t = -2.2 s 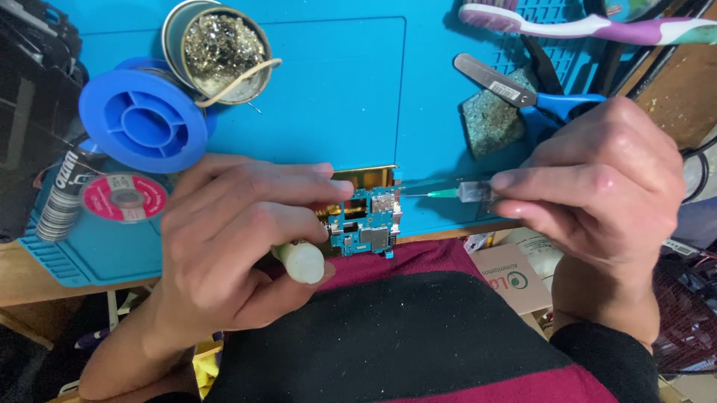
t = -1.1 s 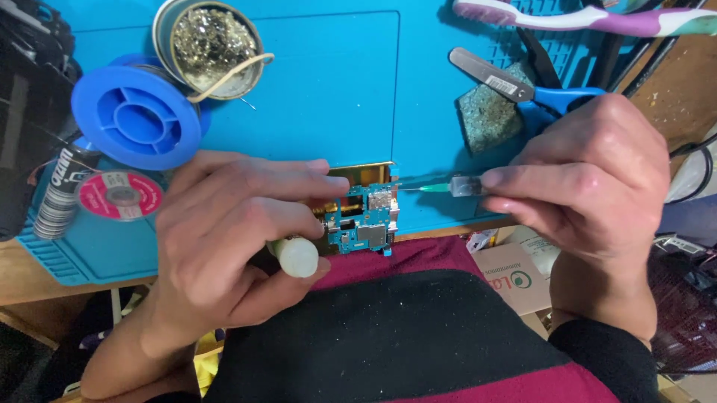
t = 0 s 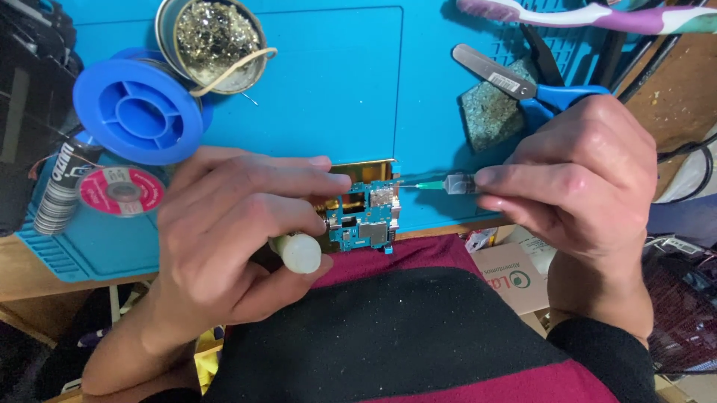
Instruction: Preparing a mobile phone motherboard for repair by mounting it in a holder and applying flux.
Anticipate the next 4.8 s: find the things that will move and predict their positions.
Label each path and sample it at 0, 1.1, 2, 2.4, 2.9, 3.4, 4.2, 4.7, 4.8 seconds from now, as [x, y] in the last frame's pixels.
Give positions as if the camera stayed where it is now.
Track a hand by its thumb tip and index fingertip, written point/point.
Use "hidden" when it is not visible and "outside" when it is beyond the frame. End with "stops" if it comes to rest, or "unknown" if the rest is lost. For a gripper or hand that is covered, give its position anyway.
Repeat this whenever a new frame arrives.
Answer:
clear syringe with green needle: [465, 184] [454, 222] [444, 212] [438, 220] [451, 220] [452, 220] [454, 220] [460, 217] [460, 219]
gold holder with clamped phone motherboard: [338, 204] [342, 223] [339, 221] [340, 222] stops
left hand: [329, 249]/[316, 232] [339, 263]/[319, 246] [339, 258]/[318, 242] [339, 262]/[319, 245] [343, 268]/[323, 243] [342, 269]/[324, 243] [342, 270]/[324, 245] [344, 272]/[325, 243] [343, 266]/[325, 243]
right hand: [480, 196]/[480, 172] [472, 231]/[472, 214] [464, 215]/[459, 213] [459, 222]/[451, 220] [466, 217]/[471, 219] [469, 219]/[472, 219] [470, 224]/[471, 219] [476, 216]/[480, 215] [479, 215]/[480, 217]

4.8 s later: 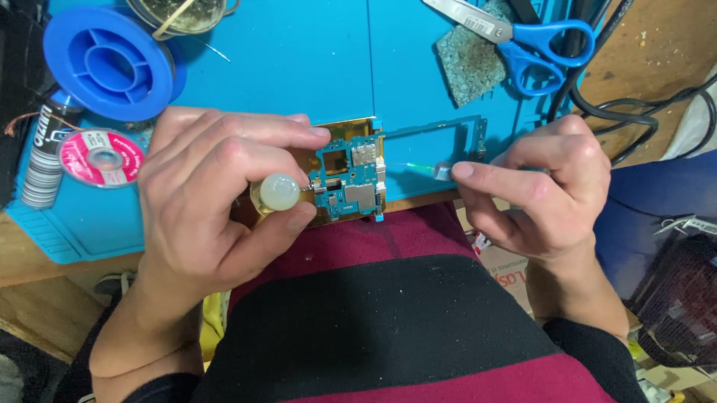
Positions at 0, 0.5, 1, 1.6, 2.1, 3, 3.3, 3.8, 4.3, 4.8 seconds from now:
clear syringe with green needle: [446, 172] [446, 171] [437, 166] [486, 160] [505, 178] [489, 186] [474, 178] [493, 142] [479, 100] [463, 84]
flux tube with green and red label: [274, 193] [276, 192] [273, 195] [257, 232] [249, 244] [195, 266] [177, 282] [102, 266] [70, 286] [78, 279]
gold holder with clamped phone motherboard: [320, 169] [321, 169] [318, 172] [299, 182] [331, 183] [313, 193] [314, 197] [296, 156] [289, 142] [292, 139]
left hand: [313, 196]/[298, 184] [316, 198]/[299, 182] [311, 202]/[296, 185] [324, 234]/[256, 197] [324, 227]/[251, 214] [293, 252]/[221, 244] [281, 257]/[207, 238] [233, 206]/[177, 243] [240, 193]/[152, 210] [238, 205]/[136, 209]
right hand: [466, 168]/[465, 166] [463, 163]/[465, 164] [453, 161]/[456, 157] [501, 176]/[498, 131] [530, 188]/[507, 154] [513, 195]/[485, 163] [498, 185]/[471, 153] [518, 156]/[516, 133] [508, 105]/[499, 79] [481, 93]/[465, 73]

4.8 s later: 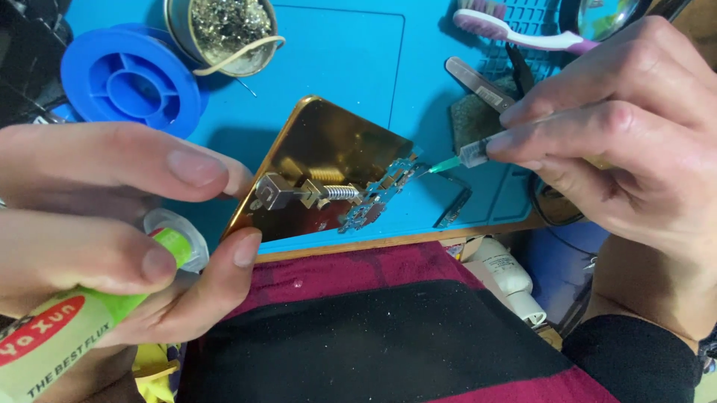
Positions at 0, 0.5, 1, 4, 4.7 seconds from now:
clear syringe with green needle: [493, 146] [503, 131] [513, 140] [524, 127] [522, 131]
flux tube with green and red label: [69, 325] [80, 314] [87, 311] [79, 303] [79, 303]
left hand: [252, 237]/[149, 243] [246, 235]/[147, 240] [245, 225]/[142, 245] [238, 205]/[222, 187] [239, 207]/[202, 227]
right hand: [509, 157]/[497, 136] [506, 154]/[484, 142] [520, 171]/[486, 158] [544, 152]/[511, 131] [537, 147]/[495, 143]

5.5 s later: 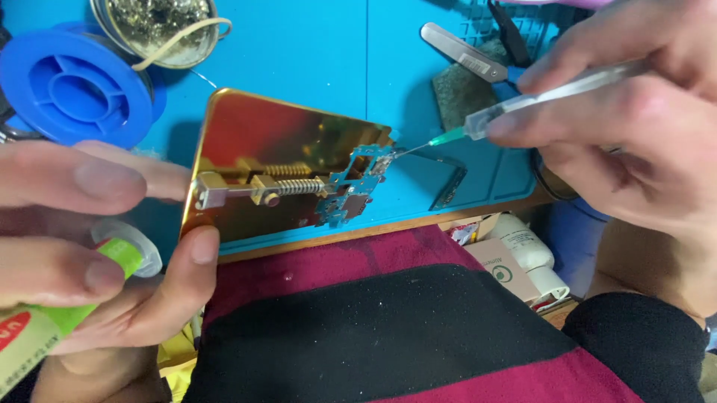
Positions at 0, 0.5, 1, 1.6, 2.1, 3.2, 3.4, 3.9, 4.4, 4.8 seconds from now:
clear syringe with green needle: [518, 106] [440, 146] [426, 147] [431, 160] [433, 157] [431, 177] [411, 189] [405, 185] [435, 169] [429, 179]
flux tube with green and red label: [47, 319] [87, 344] [98, 340] [109, 332] [107, 331] [103, 331] [105, 333] [106, 335] [117, 340] [133, 340]
gold holder with clamped phone motherboard: [288, 171] [253, 179] [252, 181] [250, 181] [245, 180] [242, 179] [244, 180] [244, 181] [251, 177] [252, 181]
left hand: [204, 210]/[181, 172] [185, 229]/[134, 278] [187, 229]/[131, 276] [191, 229]/[145, 282] [185, 223]/[144, 286] [186, 216]/[145, 290] [179, 224]/[142, 282] [182, 227]/[137, 272] [185, 234]/[145, 278] [186, 216]/[169, 278]
right hand: [523, 112]/[500, 127] [465, 165]/[458, 129] [457, 163]/[443, 131] [458, 174]/[447, 142] [459, 169]/[450, 139] [464, 188]/[445, 158] [444, 202]/[423, 180] [442, 200]/[416, 175] [467, 175]/[457, 164] [464, 184]/[447, 173]

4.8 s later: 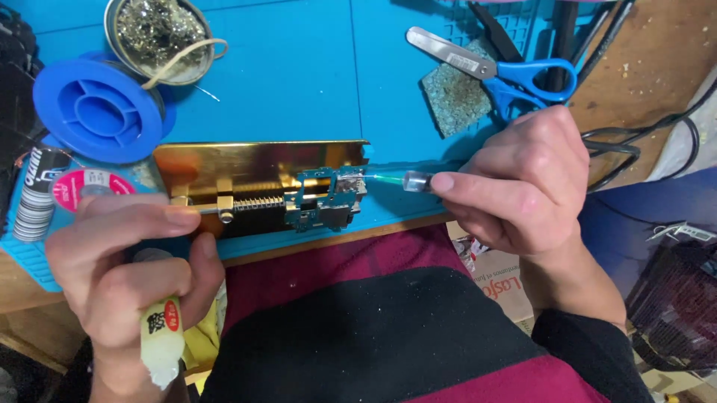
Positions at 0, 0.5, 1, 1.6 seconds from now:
clear syringe with green needle: [422, 181] [433, 200] [455, 197] [458, 195]
flux tube with green and red label: [161, 334] [170, 344] stops
right hand: [456, 185]/[439, 175] [458, 207]/[451, 196] [481, 203]/[473, 196] [479, 205]/[462, 199]

